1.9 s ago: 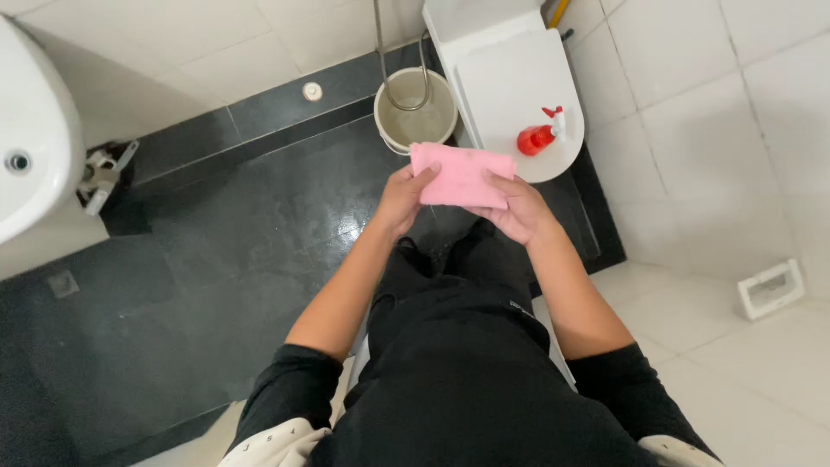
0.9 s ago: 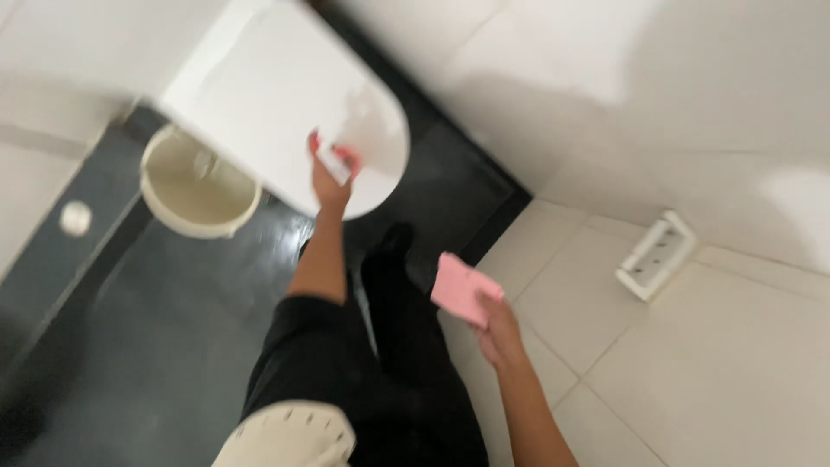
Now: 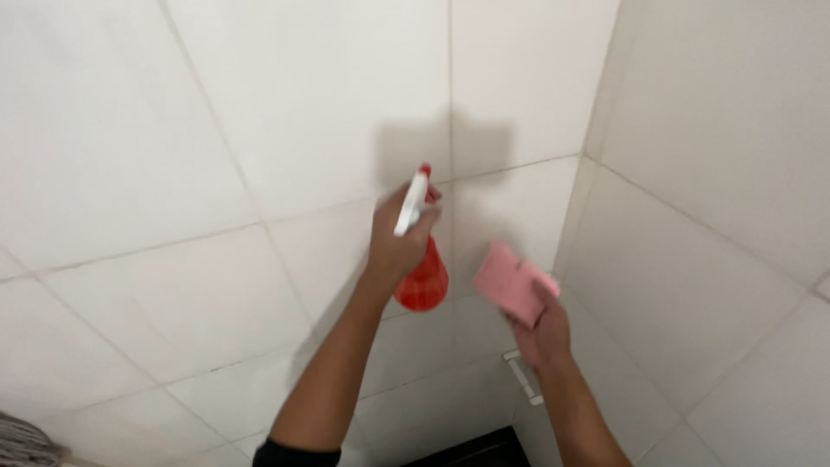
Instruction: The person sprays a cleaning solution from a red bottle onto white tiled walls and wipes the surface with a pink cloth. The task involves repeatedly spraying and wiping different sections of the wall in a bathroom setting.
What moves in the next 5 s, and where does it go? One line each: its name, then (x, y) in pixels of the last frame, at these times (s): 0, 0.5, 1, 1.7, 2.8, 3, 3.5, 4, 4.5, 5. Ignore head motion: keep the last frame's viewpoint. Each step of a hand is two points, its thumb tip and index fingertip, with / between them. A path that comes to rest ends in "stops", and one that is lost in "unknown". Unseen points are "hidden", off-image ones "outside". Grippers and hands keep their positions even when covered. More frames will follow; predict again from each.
pink cloth: (514, 282) (574, 53) outside outside (605, 92) (503, 110) (559, 17) outside (527, 2) (567, 22)
red spray bottle: (420, 259) (509, 192) (473, 189) (457, 191) (462, 265) (465, 264) (460, 272) (459, 277) (457, 284) (465, 280)
left hand: (431, 208)/(432, 196) (513, 100)/(512, 114) (459, 104)/(464, 118) (441, 103)/(449, 114) (458, 182)/(461, 200) (453, 189)/(457, 202) (445, 197)/(453, 213) (444, 207)/(452, 221) stops
right hand: (538, 282)/(526, 272) (533, 106)/(548, 72) (502, 1)/outside outside (573, 107)/(600, 70) (505, 124)/(492, 99) (580, 17)/outside outside outside/(528, 18) (549, 1)/outside

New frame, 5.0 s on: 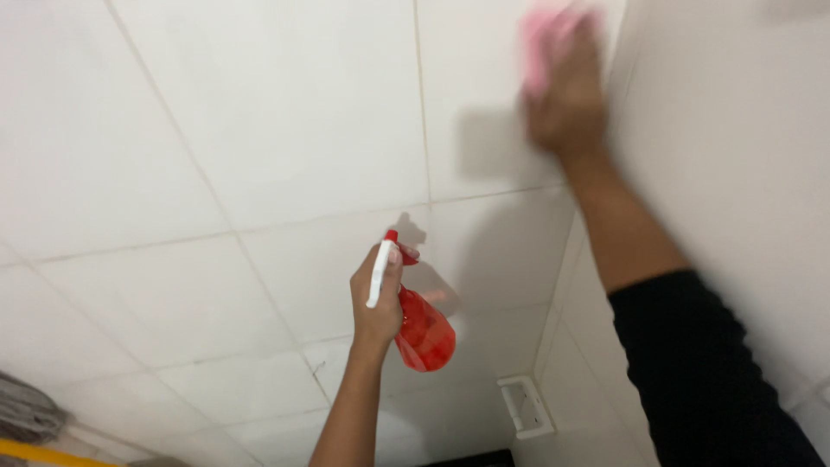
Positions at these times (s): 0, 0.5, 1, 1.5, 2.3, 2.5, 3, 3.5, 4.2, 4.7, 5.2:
pink cloth: (551, 42) (469, 60) (545, 92) (516, 128) (540, 34) (343, 31) (267, 83) outside (468, 80) (445, 105) (421, 174)
red spray bottle: (418, 317) (414, 321) (420, 329) (441, 318) (356, 274) (326, 301) (343, 302) (297, 332) (389, 333) (394, 364) (318, 425)
left hand: (390, 244)/(409, 251) (394, 249)/(415, 263) (390, 252)/(413, 259) (416, 223)/(433, 232) (332, 159)/(337, 191) (288, 193)/(309, 222) (299, 197)/(327, 219) (255, 218)/(287, 238) (392, 223)/(400, 252) (375, 264)/(389, 296) (279, 320)/(309, 340)
right hand: (528, 20)/outside (479, 78)/(500, 34) (494, 139)/(506, 96) (503, 153)/(504, 116) (487, 47)/outside (343, 26)/outside (290, 120)/(252, 79) (389, 12)/outside (472, 95)/(462, 43) (450, 146)/(423, 137) unknown

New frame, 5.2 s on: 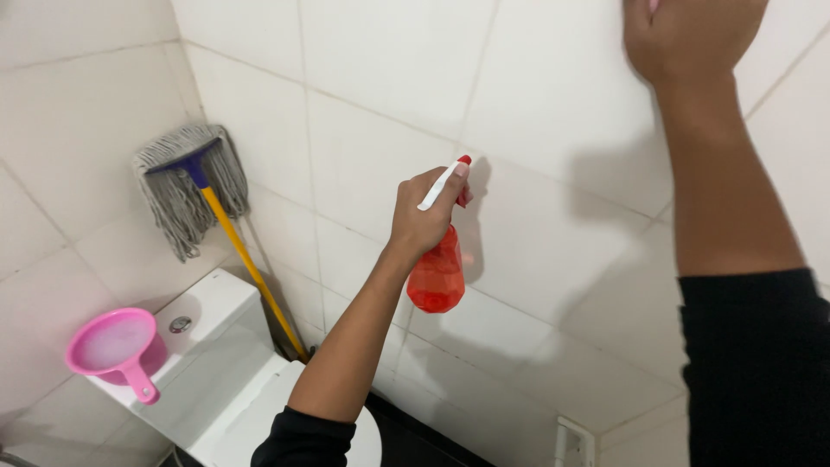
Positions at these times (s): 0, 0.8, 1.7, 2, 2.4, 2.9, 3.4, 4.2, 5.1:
pink cloth: (629, 132) (540, 201) (509, 298) (588, 169) (519, 142) (468, 124) (479, 176) (495, 247) (383, 291)
red spray bottle: (437, 257) (405, 283) (453, 361) (432, 360) (393, 352) (328, 342) (338, 330) (445, 333) (360, 297)
left hand: (463, 165)/(463, 202) (437, 195)/(441, 224) (475, 293)/(470, 314) (453, 296)/(449, 316) (410, 286)/(414, 302) (340, 275)/(347, 287) (346, 269)/(354, 278) (430, 272)/(448, 281) (334, 242)/(341, 247)

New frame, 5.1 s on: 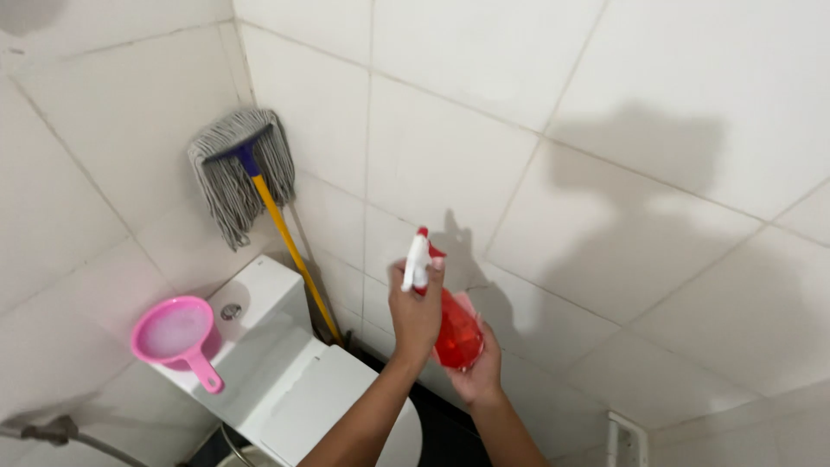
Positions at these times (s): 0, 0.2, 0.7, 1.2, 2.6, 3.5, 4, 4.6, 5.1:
pink cloth: (467, 309) (466, 303) (464, 289) (802, 86) hidden outside (504, 68) outside outside
red spray bottle: (450, 319) (437, 309) (443, 240) (500, 115) (366, 192) (355, 239) (383, 234) (418, 246) (409, 240)
left hand: (435, 263)/(436, 266) (439, 266)/(444, 272) (469, 166)/(484, 167) outside/(532, 35) (370, 94)/(389, 124) (355, 160)/(362, 171) (382, 167)/(389, 177) (427, 179)/(429, 187) (414, 173)/(418, 185)
right hand: (483, 318)/(457, 303) (460, 303)/(435, 294) (482, 253)/(460, 241) (709, 105)/outside unknown

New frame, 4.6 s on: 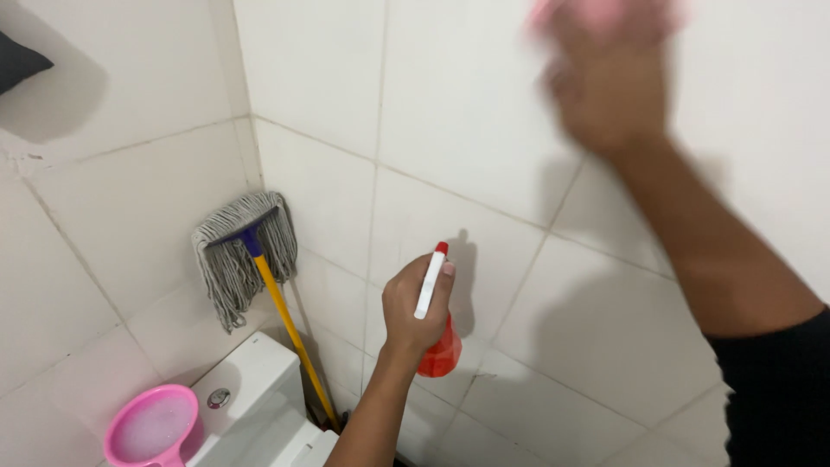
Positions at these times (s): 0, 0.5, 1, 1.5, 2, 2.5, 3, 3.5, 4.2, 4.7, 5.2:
pink cloth: (599, 16) (515, 83) (456, 88) (401, 93) (453, 8) (539, 82) (556, 390) (592, 330) (445, 170) (420, 150) (465, 173)
red spray bottle: (438, 332) (429, 326) (409, 345) (395, 354) (378, 355) (429, 354) (493, 354) (473, 363) (418, 369) (367, 372) (396, 385)
left hand: (447, 263)/(447, 268) (434, 258)/(437, 267) (414, 275)/(415, 282) (400, 279)/(404, 290) (393, 280)/(398, 292) (432, 285)/(441, 298) (501, 276)/(503, 301) (476, 301)/(472, 318) (415, 311)/(419, 327) (360, 321)/(367, 330) (393, 325)/(397, 336)
right hand: (569, 66)/(556, 25) (524, 125)/(509, 122) unknown

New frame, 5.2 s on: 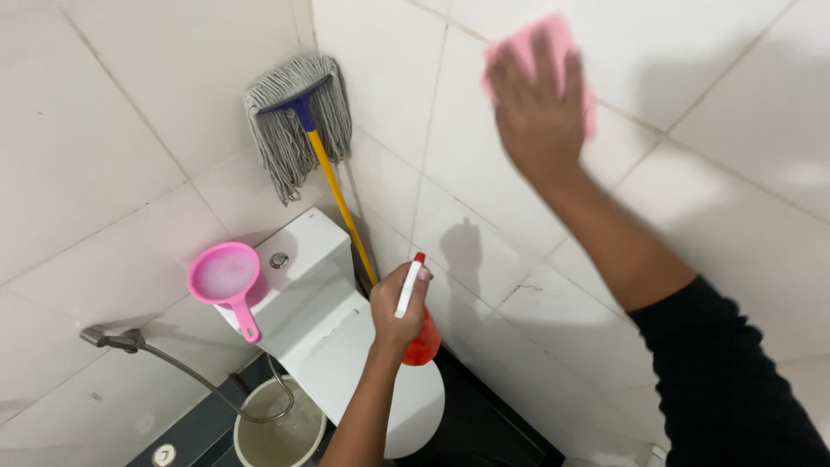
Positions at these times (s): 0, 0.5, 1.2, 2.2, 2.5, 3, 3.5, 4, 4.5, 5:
pink cloth: (538, 71) (533, 177) (446, 101) (449, 70) (544, 84) (520, 225) (464, 277) (299, 220) (285, 175) (350, 159)
red spray bottle: (419, 327) (481, 338) (410, 358) (374, 345) (411, 334) (493, 328) (428, 359) (317, 307) (339, 235) (375, 151)
left hand: (422, 265)/(426, 273) (492, 281)/(493, 283) (419, 293)/(424, 295) (378, 278)/(385, 276) (422, 275)/(426, 275) (498, 279)/(502, 271) (418, 294)/(441, 289) (313, 237)/(323, 231) (315, 219)/(288, 168) (342, 166)/(365, 159)
right hand: (495, 123)/(482, 94) (528, 189)/(512, 170) (446, 111)/(429, 84) (433, 117)/(426, 72) (498, 168)/(476, 130) (529, 256)/(507, 230) (472, 251)/(429, 222) (321, 309)/(332, 227) (345, 207)/(343, 156) (375, 101)/(377, 64)

